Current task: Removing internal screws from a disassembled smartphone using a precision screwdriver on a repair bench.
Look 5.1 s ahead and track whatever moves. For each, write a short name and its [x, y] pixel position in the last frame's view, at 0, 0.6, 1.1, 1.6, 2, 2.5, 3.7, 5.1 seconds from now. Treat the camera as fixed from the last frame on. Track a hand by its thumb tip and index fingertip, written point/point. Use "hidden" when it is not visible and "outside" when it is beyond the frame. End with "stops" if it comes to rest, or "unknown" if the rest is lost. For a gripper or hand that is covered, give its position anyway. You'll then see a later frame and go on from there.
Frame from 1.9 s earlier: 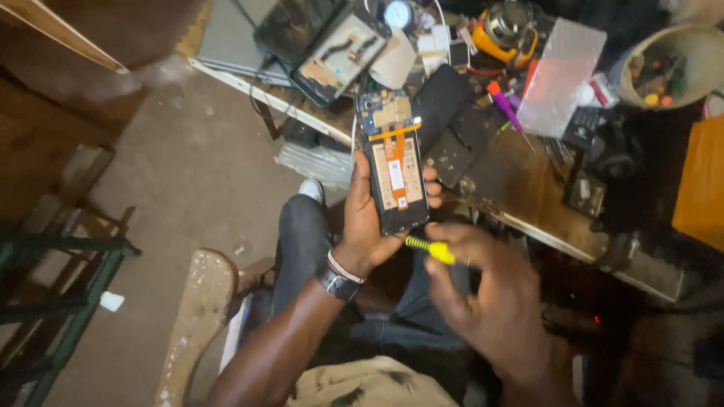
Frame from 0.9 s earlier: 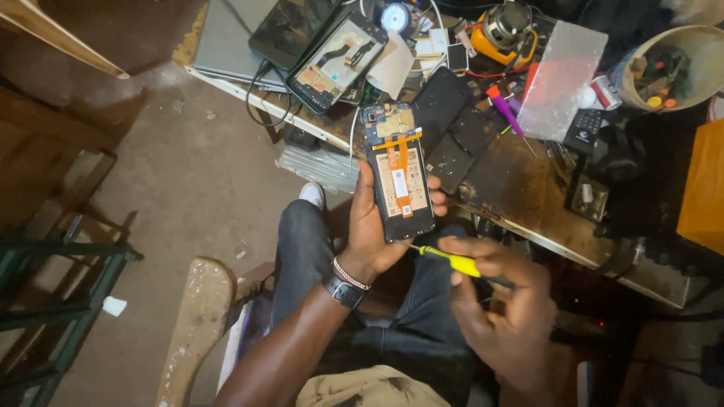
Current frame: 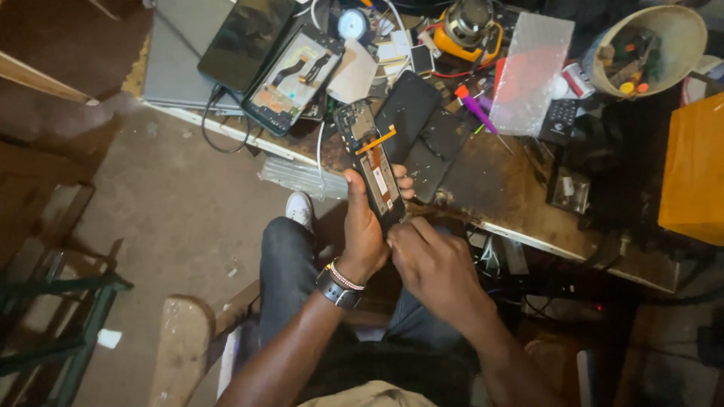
opened smartphone with orange flex cable: [371, 165] [353, 170] [357, 184] [363, 194] [365, 192] [364, 197] [340, 210] [393, 191]
yellow and black precision screwdriver: hidden hidden [471, 276] [446, 291] [444, 286] [431, 287] [410, 283] [462, 285]
left hand: [346, 176]/[399, 171] [323, 171]/[375, 162] [317, 183]/[386, 167] [322, 192]/[393, 185] [327, 192]/[394, 183] [331, 201]/[393, 194] [303, 211]/[365, 196] [355, 187]/[422, 185]
right hand: [390, 243]/[390, 237] [444, 166]/[441, 165] [469, 277]/[497, 276] [443, 293]/[465, 290] [438, 288]/[460, 283] [435, 288]/[444, 281] [407, 286]/[428, 275] [445, 283]/[459, 270]

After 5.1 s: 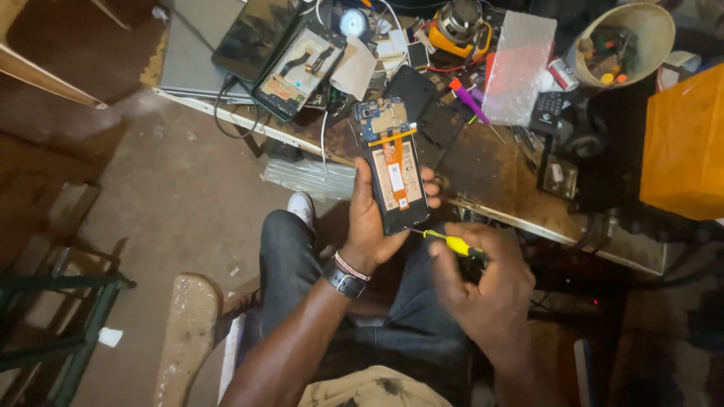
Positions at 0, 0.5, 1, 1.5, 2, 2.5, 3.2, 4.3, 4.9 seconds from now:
opened smartphone with orange flex cable: [393, 166] [388, 158] [397, 135] [376, 117] [386, 138] [391, 149] [392, 159] [373, 162] [377, 156]
yellow and black precision screwdriver: [457, 244] [477, 228] [488, 216] [497, 205] [505, 195] [475, 222] [458, 234] hidden [442, 205]
left hand: [358, 162]/[420, 161] [353, 152]/[411, 139] [368, 131]/[419, 135] [352, 120]/[394, 118] [350, 135]/[406, 125] [353, 145]/[413, 139] [358, 154]/[415, 153] [342, 159]/[393, 155] [344, 149]/[394, 150]
right hand: [442, 243]/[454, 230] [466, 233]/[492, 225] [414, 194]/[413, 178] [436, 158]/[431, 148] [534, 177]/[533, 177] [466, 224]/[492, 218] [455, 234]/[453, 230] [430, 231]/[430, 234] [433, 213]/[440, 196]

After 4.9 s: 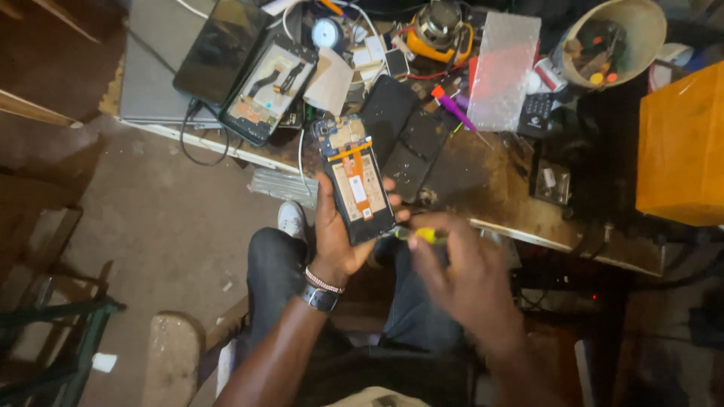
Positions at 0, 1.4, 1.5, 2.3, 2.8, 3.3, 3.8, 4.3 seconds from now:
opened smartphone with orange flex cable: [355, 180] [349, 172] [352, 171] [357, 146] [342, 170] [336, 183] [338, 190] [341, 192]
yellow and black precision screwdriver: [425, 235] [462, 240] [462, 236] [459, 207] [457, 193] [451, 246] [446, 253] [434, 255]
left hand: [319, 175]/[374, 172] [314, 172]/[369, 157] [316, 167]/[372, 163] [333, 144]/[378, 147] [305, 167]/[364, 160] [296, 188]/[359, 167] [298, 194]/[362, 174] [304, 197]/[365, 178]
right hand: [416, 244]/[423, 225] [465, 233]/[460, 232] [426, 231]/[415, 222] [419, 177]/[413, 181] [470, 180]/[469, 174] [453, 246]/[470, 246] [444, 253]/[461, 247] [436, 260]/[442, 251]

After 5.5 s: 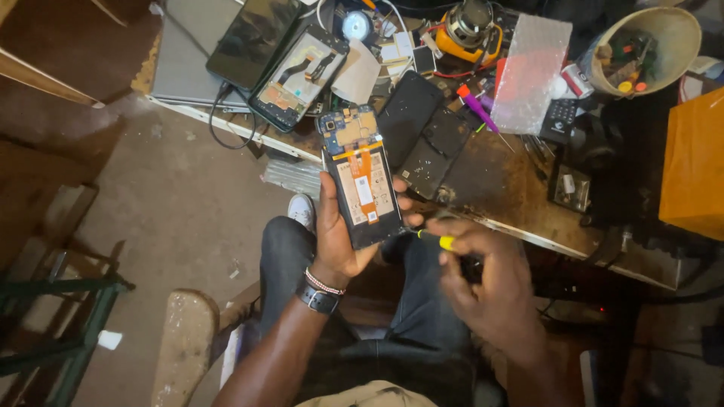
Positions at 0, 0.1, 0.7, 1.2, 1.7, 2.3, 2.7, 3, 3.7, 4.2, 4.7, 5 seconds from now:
opened smartphone with orange flex cable: [360, 177] [359, 178] [360, 177] [363, 170] [390, 130] [364, 149] [339, 203] [353, 205] [365, 221] [457, 282] [436, 273] [439, 275]
yellow and black precision screwdriver: [447, 242] [456, 235] [451, 237] [446, 229] [483, 193] [516, 196] [492, 178] [505, 174] stops
left hand: [320, 178]/[386, 167] [320, 180]/[384, 164] [322, 176]/[383, 160] [328, 170]/[383, 153] [358, 123]/[409, 122] [329, 147]/[380, 139] [304, 206]/[365, 187] [318, 211]/[379, 191] [331, 228]/[389, 207] [436, 278]/[474, 261] [417, 274]/[454, 253] [416, 277]/[454, 256]
right hand: [445, 254]/[451, 250] [449, 237]/[476, 231] [450, 236]/[456, 231] [445, 237]/[455, 232] [477, 186]/[503, 179] [520, 179]/[537, 181] [485, 193]/[482, 183] [509, 332]/[469, 278] [521, 309]/[492, 298] [624, 396]/[616, 388] outside outside/[641, 406]

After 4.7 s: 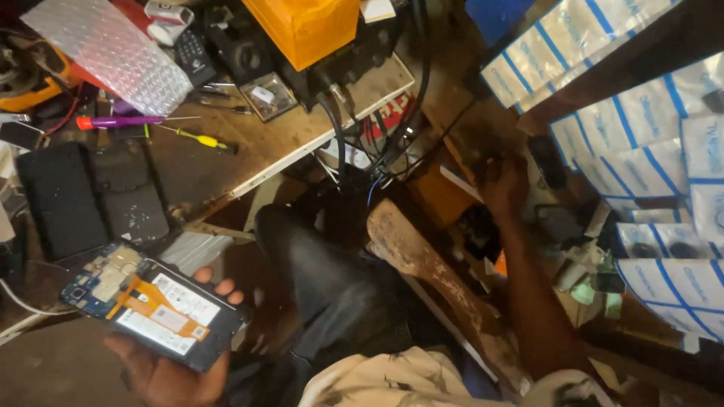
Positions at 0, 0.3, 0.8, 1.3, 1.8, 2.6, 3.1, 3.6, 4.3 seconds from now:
opened smartphone with orange flex cable: [156, 308] [151, 312] [141, 303] [50, 378] outside outside outside outside outside
small thin metal pry tool: hidden hidden hidden hidden [98, 404] [116, 398] [140, 375] [127, 386] [124, 368]
left hand: [112, 342]/[169, 270] [109, 349]/[159, 278] [88, 339]/[148, 268] outside/[59, 327] outside outside/[3, 377] outside/[12, 374] outside outside/[2, 404]
right hand: [491, 163]/[503, 151] [488, 166]/[485, 167] [425, 201]/[427, 193] [237, 344]/[215, 322] [105, 398]/[98, 394] [126, 388]/[118, 390] [145, 375]/[144, 368] [135, 386]/[128, 375] [125, 370]/[126, 361]

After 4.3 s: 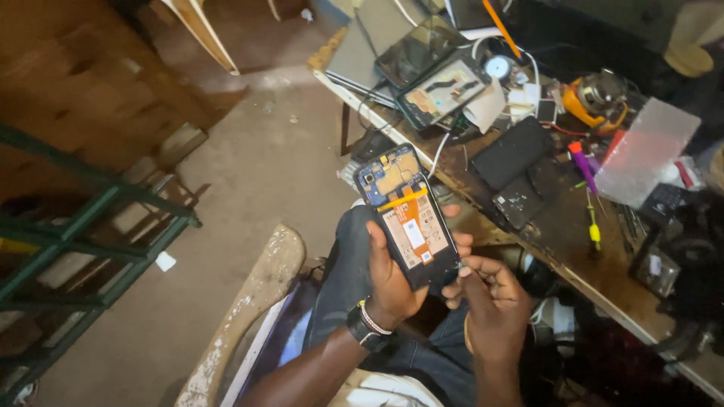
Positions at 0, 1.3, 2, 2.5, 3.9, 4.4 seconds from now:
opened smartphone with orange flex cable: [409, 219] [435, 282] [398, 305] [411, 339] [416, 362] [409, 358]
small thin metal pry tool: [462, 266] hidden hidden hidden hidden [443, 296]
left hand: [369, 228]/[454, 213] [329, 285]/[428, 271] [381, 268]/[411, 267] [407, 270]/[432, 274] [393, 305]/[437, 293] [390, 294]/[436, 291]
right hand: [465, 269]/[465, 264] [498, 254]/[493, 251] [484, 201]/[471, 194] unknown

